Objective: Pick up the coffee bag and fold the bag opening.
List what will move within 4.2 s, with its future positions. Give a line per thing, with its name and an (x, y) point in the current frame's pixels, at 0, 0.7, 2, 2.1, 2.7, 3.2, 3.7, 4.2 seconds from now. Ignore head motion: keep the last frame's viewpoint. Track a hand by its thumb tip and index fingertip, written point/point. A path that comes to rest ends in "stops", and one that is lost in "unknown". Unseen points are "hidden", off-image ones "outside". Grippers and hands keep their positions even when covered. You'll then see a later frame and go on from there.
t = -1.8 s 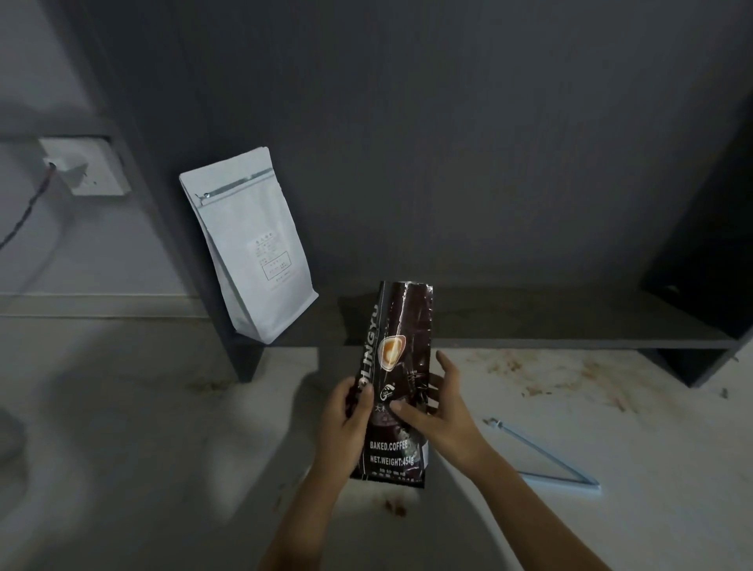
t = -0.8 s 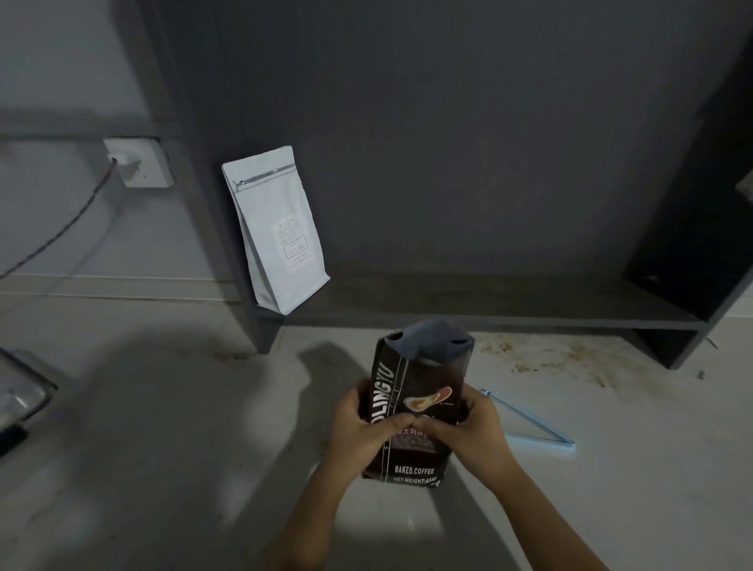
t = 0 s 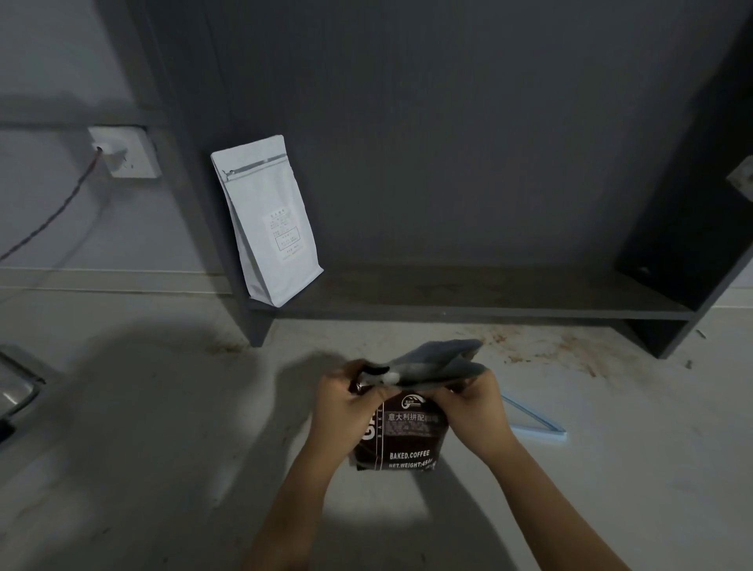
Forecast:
dark brown coffee bag: (407, 418) (404, 428) (404, 432) (406, 432) (403, 426) (402, 436) (399, 436) (394, 441)
left hand: (397, 385)/(393, 377) (400, 384)/(397, 373) (402, 405)/(386, 359) (401, 404)/(388, 366) (378, 391)/(385, 377) (375, 397)/(384, 388) (376, 396)/(383, 387) (363, 387)/(377, 389)
right hand: (420, 385)/(419, 378) (414, 389)/(414, 378) (429, 402)/(435, 350) (426, 406)/(428, 361) (424, 394)/(422, 393) (432, 408)/(437, 410) (390, 383)/(395, 379) (399, 388)/(391, 391)

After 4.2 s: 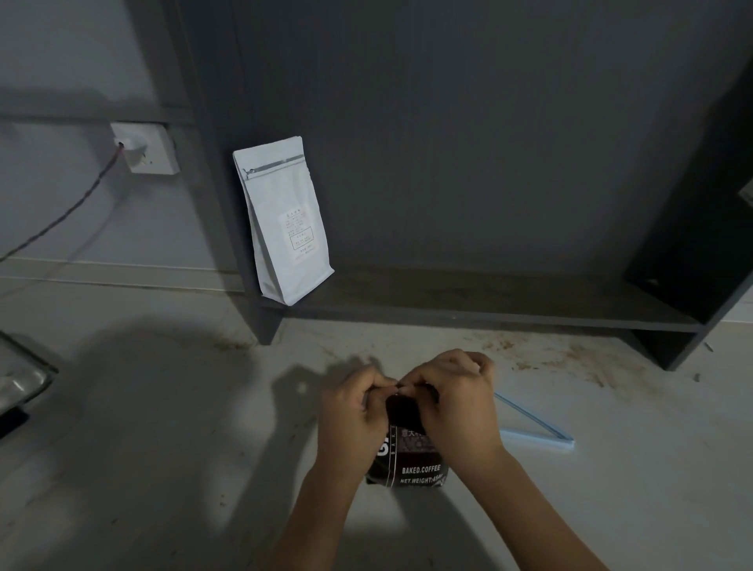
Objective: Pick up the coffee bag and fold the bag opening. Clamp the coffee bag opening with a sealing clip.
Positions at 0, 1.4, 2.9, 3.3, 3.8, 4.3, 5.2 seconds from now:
dark brown coffee bag: (408, 440) (414, 439) (424, 433) (423, 442) (424, 459) (418, 452) (416, 455)
light blue sealing clip: (533, 427) (533, 427) (481, 428) (499, 365) (435, 401) (436, 398) (424, 415)
left hand: (376, 386)/(391, 388) (412, 386)/(406, 383) (407, 391)/(415, 396) (411, 398)/(416, 404) (419, 402)/(423, 392) (415, 416)/(398, 386) (421, 420)/(397, 398)
right hand: (413, 389)/(405, 391) (446, 392)/(451, 393) (499, 456)/(501, 449) (521, 394)/(519, 387) (467, 416)/(466, 407) (466, 413)/(477, 399) (458, 422)/(464, 398)

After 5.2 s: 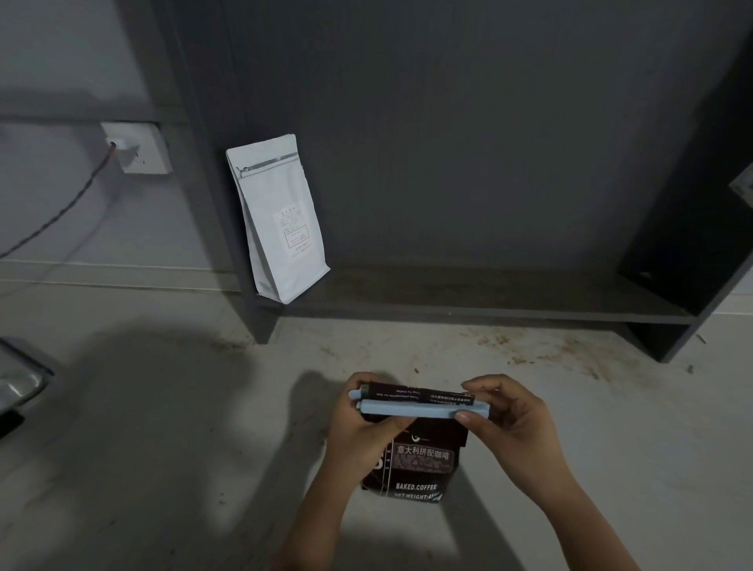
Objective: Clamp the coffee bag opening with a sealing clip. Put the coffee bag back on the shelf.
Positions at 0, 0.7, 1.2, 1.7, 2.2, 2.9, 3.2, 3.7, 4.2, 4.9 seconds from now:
dark brown coffee bag: (413, 449) (413, 447) (412, 445) (404, 445) (404, 444) (404, 443) (403, 444) (406, 443) (408, 433) (388, 362)
light blue sealing clip: (420, 409) (412, 400) (410, 400) (397, 394) (398, 396) (397, 393) (396, 395) (397, 394) (402, 383) (372, 319)
left hand: (418, 415)/(394, 393) (413, 410)/(401, 387) (387, 395)/(394, 390) (383, 391)/(388, 388) (381, 392)/(390, 389) (383, 388)/(391, 381) (380, 387)/(390, 384) (377, 385)/(386, 379) (378, 405)/(388, 400) (380, 351)/(381, 342)
right hand: (454, 415)/(460, 391) (448, 407)/(444, 385) (433, 387)/(426, 362) (395, 390)/(402, 386) (396, 389)/(402, 381) (395, 390)/(402, 385) (394, 391)/(400, 383) (405, 393)/(412, 361) (422, 427)/(423, 397) (396, 388)/(399, 336)

